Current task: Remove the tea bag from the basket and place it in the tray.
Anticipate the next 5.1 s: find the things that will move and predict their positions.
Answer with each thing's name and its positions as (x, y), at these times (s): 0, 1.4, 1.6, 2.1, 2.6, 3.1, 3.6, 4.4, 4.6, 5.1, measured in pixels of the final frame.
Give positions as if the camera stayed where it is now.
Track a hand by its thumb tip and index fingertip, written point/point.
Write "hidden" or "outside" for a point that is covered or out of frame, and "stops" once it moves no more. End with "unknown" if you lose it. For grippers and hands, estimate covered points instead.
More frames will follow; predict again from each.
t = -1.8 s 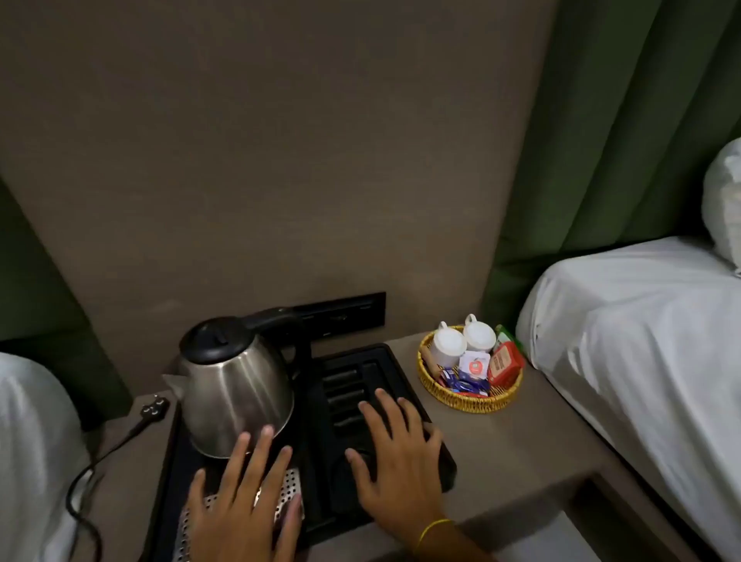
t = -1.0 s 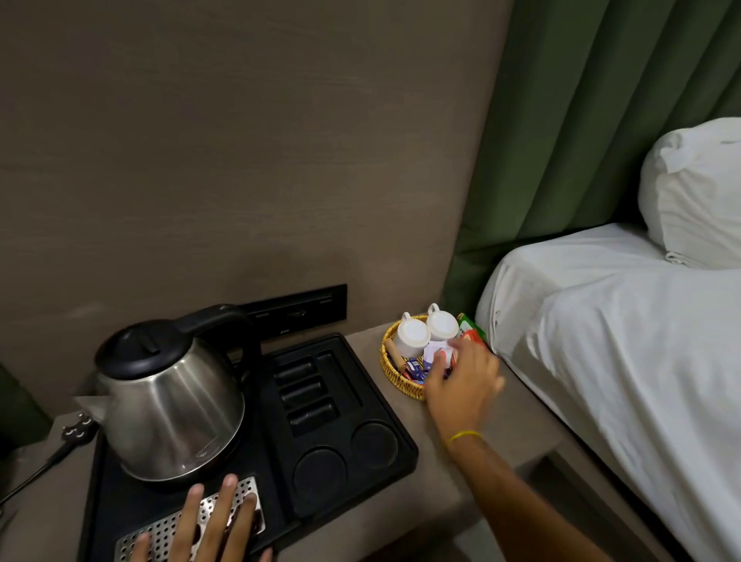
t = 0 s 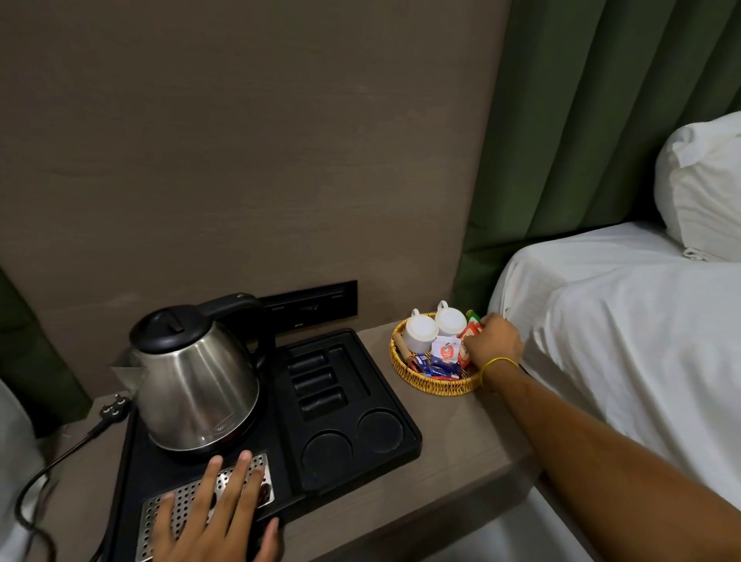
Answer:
red Classic Assam tea bag: (469, 338) (310, 350) (304, 347) stops
green Premium Green tea bag: (472, 317) (472, 317) (472, 317) (472, 317) (472, 322) (471, 326) (480, 313) (316, 350) (311, 368) (307, 357)
left hand: (271, 530)/(251, 469) (278, 537)/(260, 485) (277, 539)/(260, 486) (275, 546)/(260, 490) (274, 523)/(252, 495) (275, 524)/(249, 505) (272, 521)/(249, 504) (274, 537)/(259, 487) (275, 533)/(259, 485) (274, 530)/(257, 485)
right hand: (470, 338)/(480, 330) (315, 347)/(310, 343) (308, 343)/(302, 341) (307, 343)/(312, 324) (474, 305)/(478, 306) (477, 311)/(483, 318) (493, 295)/(491, 301) (313, 337)/(314, 337) (306, 355)/(304, 353) (305, 343)/(302, 342)

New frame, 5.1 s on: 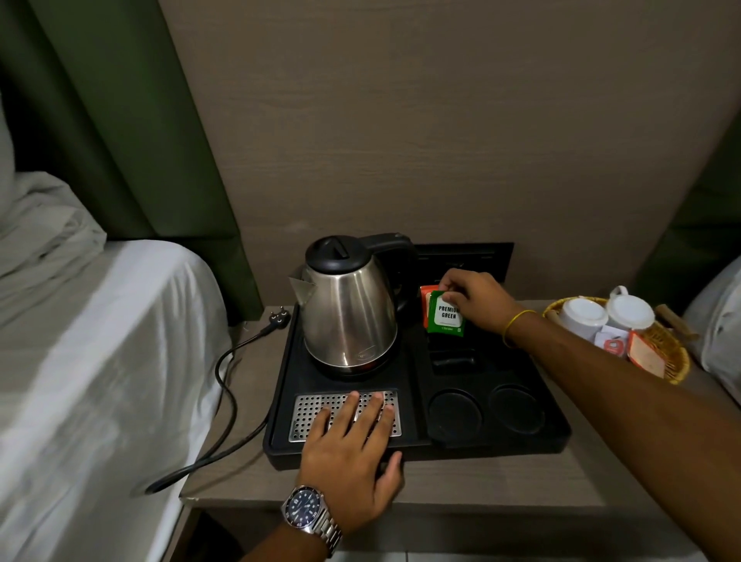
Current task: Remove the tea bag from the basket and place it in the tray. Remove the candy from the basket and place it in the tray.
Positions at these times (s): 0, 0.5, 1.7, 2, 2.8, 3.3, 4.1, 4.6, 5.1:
white sachet with orange logo: (613, 342) (613, 342) (607, 339) (608, 343) (502, 311) (448, 359) stops
blue candy packets: (607, 362) (607, 362) (607, 362) (607, 362) (607, 362) (607, 362) (607, 362) (607, 362) (590, 356)
right hand: (447, 298)/(444, 296) (442, 315)/(436, 305) (618, 328)/(613, 326) (611, 338)/(614, 333) (496, 305)/(501, 304) (444, 347)/(446, 346) (562, 310)/(555, 307) (602, 359)/(604, 344) (592, 363)/(594, 356)

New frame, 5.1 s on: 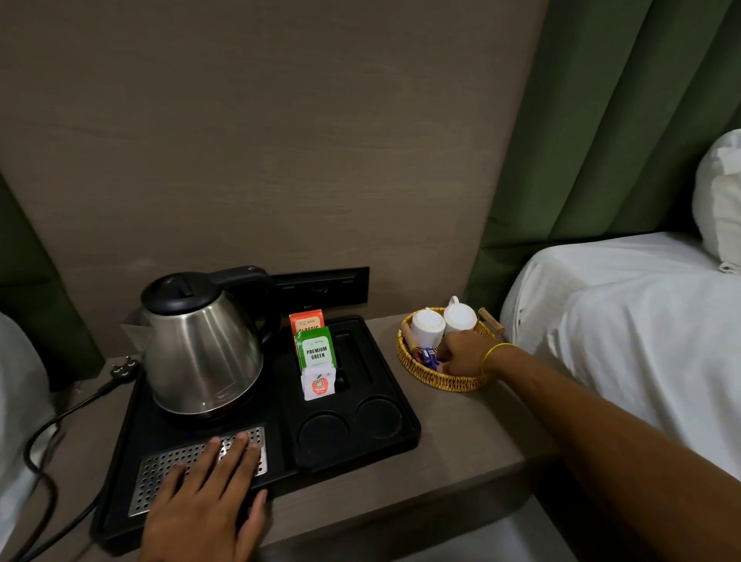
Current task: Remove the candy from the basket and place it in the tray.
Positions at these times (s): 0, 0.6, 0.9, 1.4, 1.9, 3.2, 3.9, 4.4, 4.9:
blue candy packets: (430, 358) (436, 357) (446, 346) (392, 335) (361, 373) (350, 367) (354, 371) stops
right hand: (436, 364)/(439, 357) (446, 362)/(435, 344) (453, 347)/(445, 335) (400, 333)/(396, 313) (365, 362)/(365, 349) (356, 368)/(353, 343) (359, 357)/(358, 342) (378, 342)/(368, 340) (429, 323)/(420, 327)

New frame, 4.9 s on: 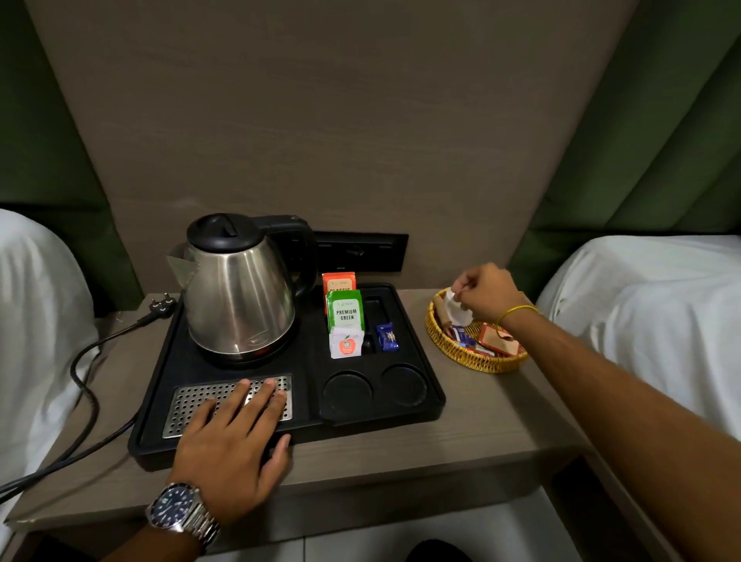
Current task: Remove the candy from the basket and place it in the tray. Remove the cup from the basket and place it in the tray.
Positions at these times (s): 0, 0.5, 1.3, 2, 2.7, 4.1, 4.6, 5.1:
red candy packet: hidden hidden (449, 327) (436, 279) (374, 308) (375, 318) stops
white cup: (457, 308) (457, 308) (457, 308) (457, 308) (457, 308) (401, 299) (338, 380) (342, 389)
right hand: (466, 299)/(456, 301) (451, 327)/(446, 326) (458, 338)/(456, 325) (445, 289)/(439, 282) (383, 310)/(387, 314) (403, 321)/(389, 277) (345, 400)/(319, 358) (348, 412)/(322, 368)

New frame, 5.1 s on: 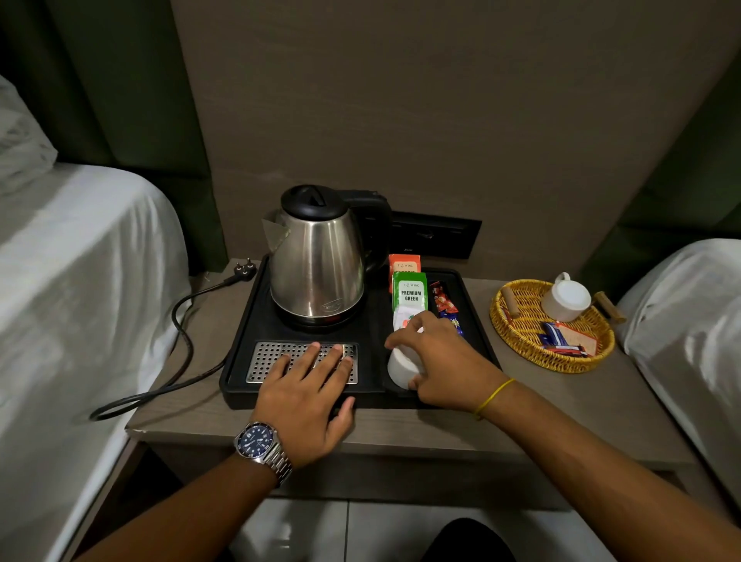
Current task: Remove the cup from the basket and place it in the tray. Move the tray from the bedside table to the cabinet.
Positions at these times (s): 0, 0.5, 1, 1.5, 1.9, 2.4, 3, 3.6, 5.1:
red Classic Assam tea bag: (404, 265) (404, 265) (404, 265) (404, 265) (404, 265) (404, 265) (404, 265) (404, 266) outside
green Premium Green tea bag: (410, 291) (410, 291) (410, 291) (410, 291) (410, 291) (410, 291) (410, 291) (410, 292) outside
white sachet with orange logo: (404, 317) (404, 317) (404, 317) (404, 317) (404, 317) (404, 317) (404, 317) (410, 323) outside
blue candy packets: (454, 324) (454, 324) (454, 324) (454, 324) (454, 324) (454, 324) (454, 324) (449, 322) outside
red candy packet: (442, 299) (442, 299) (442, 299) (442, 299) (442, 299) (442, 299) (442, 299) (443, 300) outside
white cup: (405, 364) (408, 367) (413, 362) (413, 362) (413, 362) (413, 362) (413, 362) (413, 361) outside
white cup: (565, 300) (565, 300) (565, 300) (564, 297) (563, 291) (481, 342) (469, 363) (470, 363) hidden
black tray: (362, 342) (362, 342) (362, 342) (362, 342) (362, 342) (362, 342) (362, 342) (369, 341) outside
steel electric kettle: (316, 255) (316, 255) (316, 255) (316, 255) (316, 255) (316, 255) (316, 255) (318, 255) outside
left hand: (348, 403)/(341, 363) (348, 404)/(341, 363) (347, 404)/(341, 363) (347, 405)/(340, 363) (346, 404)/(340, 363) (347, 403)/(340, 362) (346, 401)/(341, 360) (250, 307)/(226, 307) outside
right hand: (411, 386)/(388, 341) (415, 386)/(386, 344) (440, 328)/(429, 285) (559, 316)/(568, 283) (549, 300)/(567, 274) (477, 355)/(478, 315) (460, 378)/(466, 337) (461, 297)/(472, 318) outside

